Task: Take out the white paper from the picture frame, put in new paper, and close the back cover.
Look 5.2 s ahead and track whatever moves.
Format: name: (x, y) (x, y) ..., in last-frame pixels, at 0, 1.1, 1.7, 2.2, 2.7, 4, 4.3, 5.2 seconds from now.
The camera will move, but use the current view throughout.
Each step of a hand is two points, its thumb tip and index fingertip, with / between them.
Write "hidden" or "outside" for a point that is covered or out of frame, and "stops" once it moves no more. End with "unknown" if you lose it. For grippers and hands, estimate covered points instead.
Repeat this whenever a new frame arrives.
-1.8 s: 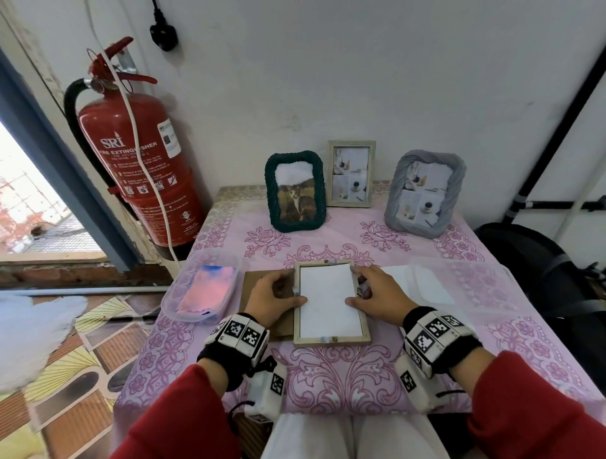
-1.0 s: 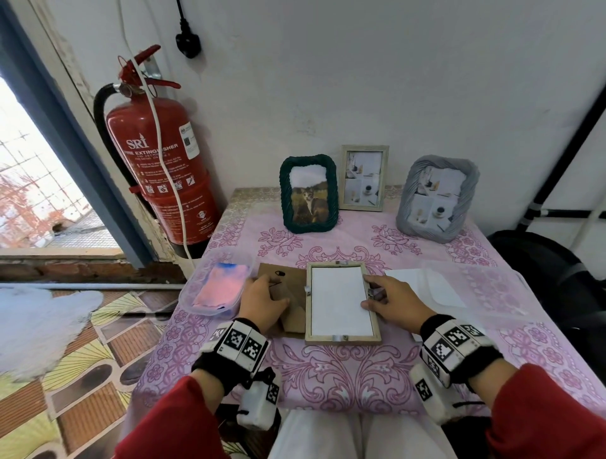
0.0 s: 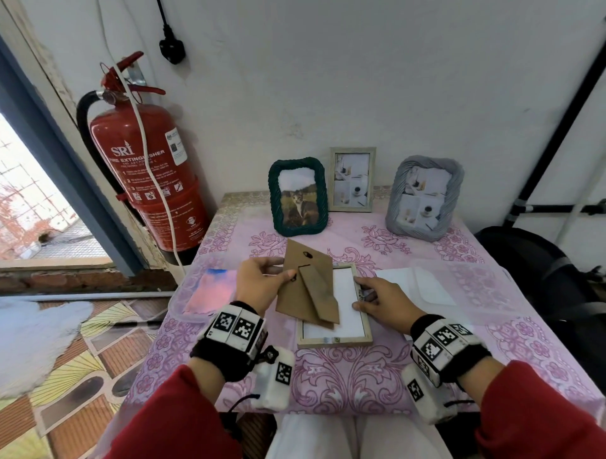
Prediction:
brown back cover with stand: (307, 284) (332, 302) stops
left hand: (290, 272)/(282, 261) (316, 301)/(299, 284) (299, 288)/(297, 287) (301, 287)/(296, 287) (302, 282)/(297, 288) (301, 276)/(300, 289) (331, 324)/(290, 270) (335, 339)/(299, 276)
right hand: (353, 305)/(349, 284) (358, 294)/(354, 276) (363, 290)/(360, 279) (355, 289)/(358, 278) (351, 285)/(359, 281) (352, 285)/(356, 284) (359, 280)/(357, 271) (343, 272)/(334, 268)

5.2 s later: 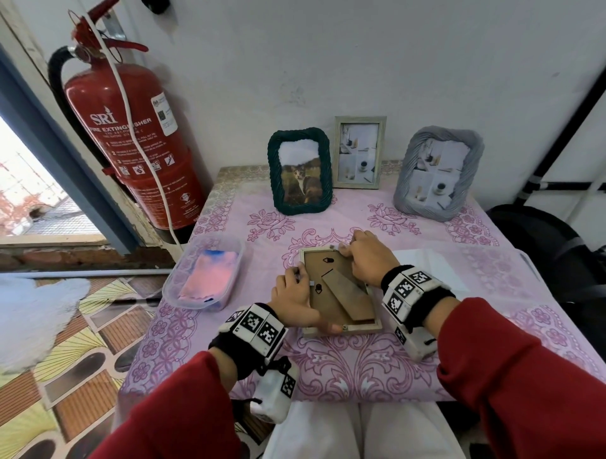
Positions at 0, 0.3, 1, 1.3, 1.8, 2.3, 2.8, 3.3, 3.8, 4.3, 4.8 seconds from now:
beige picture frame: (339, 289) (339, 289) (340, 289) (339, 289) (339, 289) (341, 288) (350, 257) (363, 218) (351, 227) (334, 250) (325, 275)
brown back cover with stand: (338, 288) (339, 288) (340, 288) (339, 288) (338, 288) (339, 287) (361, 268) hidden hidden hidden hidden
left hand: (340, 326)/(301, 259) (340, 323)/(301, 259) (343, 312)/(300, 259) (340, 312)/(301, 258) (332, 308)/(301, 262) (314, 295)/(305, 276) (350, 271)/(334, 235) (367, 247)/(369, 215) (313, 225)/(306, 197) (306, 253)/(297, 231) (299, 273)/(290, 255)
right hand: (349, 255)/(338, 250) (359, 261)/(343, 248) (360, 263)/(340, 252) (360, 263)/(339, 251) (359, 268)/(343, 253) (341, 284)/(333, 269) (352, 221)/(354, 206) (381, 180)/(396, 168) (400, 184)/(402, 173) (356, 265)/(366, 225) (347, 291)/(354, 255)

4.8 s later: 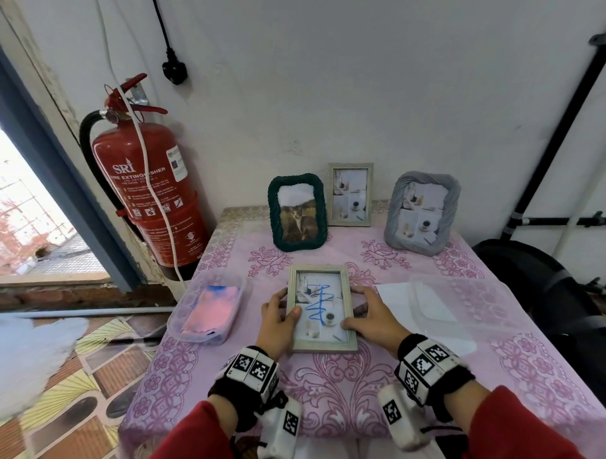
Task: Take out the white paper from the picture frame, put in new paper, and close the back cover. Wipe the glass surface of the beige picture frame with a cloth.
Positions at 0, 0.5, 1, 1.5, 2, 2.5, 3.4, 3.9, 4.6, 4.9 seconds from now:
pink and blue cloth: (211, 309) (211, 309) (219, 309) (216, 301) (280, 259) (327, 302) (316, 313) (321, 294) (325, 326) (324, 298)
left hand: (296, 306)/(288, 289) (294, 309)/(283, 282) (223, 311)/(225, 293) (212, 303)/(215, 291) (273, 262)/(278, 250) (319, 301)/(320, 298) (301, 347)/(295, 288) stops
right hand: (342, 323)/(347, 288) (340, 322)/(347, 293) (339, 322)/(348, 297) (340, 322)/(346, 296) (339, 322)/(345, 296) (347, 322)/(344, 300) (314, 306)/(312, 303) (324, 286)/(327, 293) (324, 323)/(320, 324) (326, 287)/(324, 291)

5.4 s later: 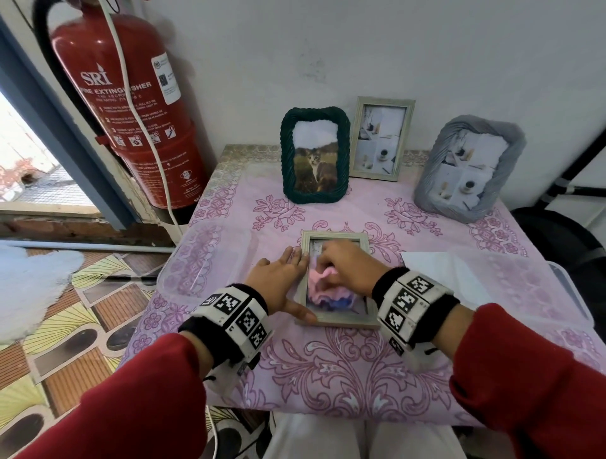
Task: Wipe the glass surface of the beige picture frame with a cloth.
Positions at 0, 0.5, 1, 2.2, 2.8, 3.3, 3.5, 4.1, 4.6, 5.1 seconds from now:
pink and blue cloth: (329, 289) (339, 271) (331, 284) (347, 295) (338, 256) (341, 283) (345, 280) (335, 279) (337, 274) (337, 273)
right hand: (320, 282)/(321, 275) (336, 263)/(335, 258) (324, 274)/(323, 272) (353, 289)/(343, 289) (344, 246)/(331, 246) (344, 273)/(333, 263) (357, 268)/(355, 251) (341, 267)/(345, 238) (349, 271)/(348, 250) (366, 270)/(360, 253)

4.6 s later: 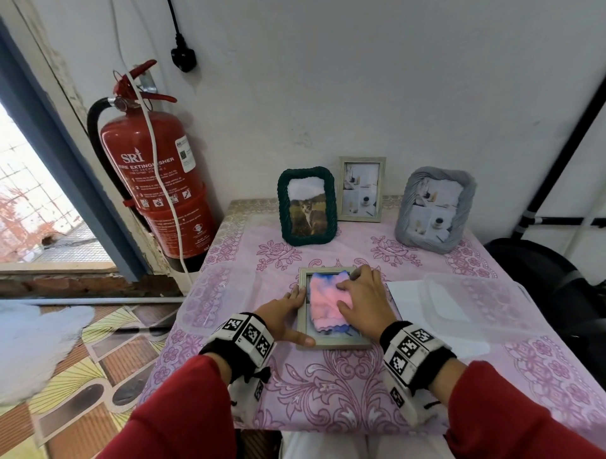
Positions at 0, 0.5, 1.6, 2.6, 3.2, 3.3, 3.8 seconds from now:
pink and blue cloth: (330, 303) (329, 301) (335, 298) (224, 265) (227, 303) stops
left hand: (311, 340)/(303, 284) (312, 340)/(304, 285) (334, 297)/(318, 284) (219, 266)/(225, 249) (228, 298)/(230, 281) (236, 301)/(236, 283) (247, 277)/(247, 256)
right hand: (341, 300)/(340, 282) (355, 298)/(350, 283) (357, 308)/(357, 289) (362, 304)/(356, 293) (362, 304)/(356, 293) (362, 304)/(356, 294) (355, 303)/(356, 293)

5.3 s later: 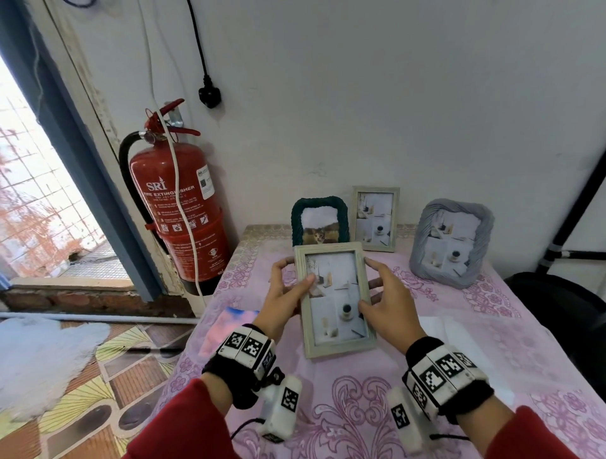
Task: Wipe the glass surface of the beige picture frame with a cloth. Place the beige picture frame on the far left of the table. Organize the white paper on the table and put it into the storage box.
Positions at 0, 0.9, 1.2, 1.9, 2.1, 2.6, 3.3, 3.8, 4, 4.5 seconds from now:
beige picture frame: (334, 299) (249, 194) (255, 212) (264, 223) stops
left hand: (311, 276)/(300, 260) (225, 174)/(223, 168) (234, 197)/(232, 190) (245, 211)/(244, 207) (247, 210)/(238, 202) (246, 183)/(240, 171) (312, 213)/(317, 201) (354, 254)/(362, 242) (364, 275)/(375, 264) (389, 331)/(400, 321)
right hand: (357, 301)/(362, 257) (272, 167)/(266, 152) (273, 186)/(266, 175) (279, 204)/(272, 187) (280, 198)/(270, 178) (292, 180)/(289, 165) (338, 192)/(333, 183) (400, 245)/(392, 237) (426, 272)/(416, 266) (446, 330)/(450, 320)

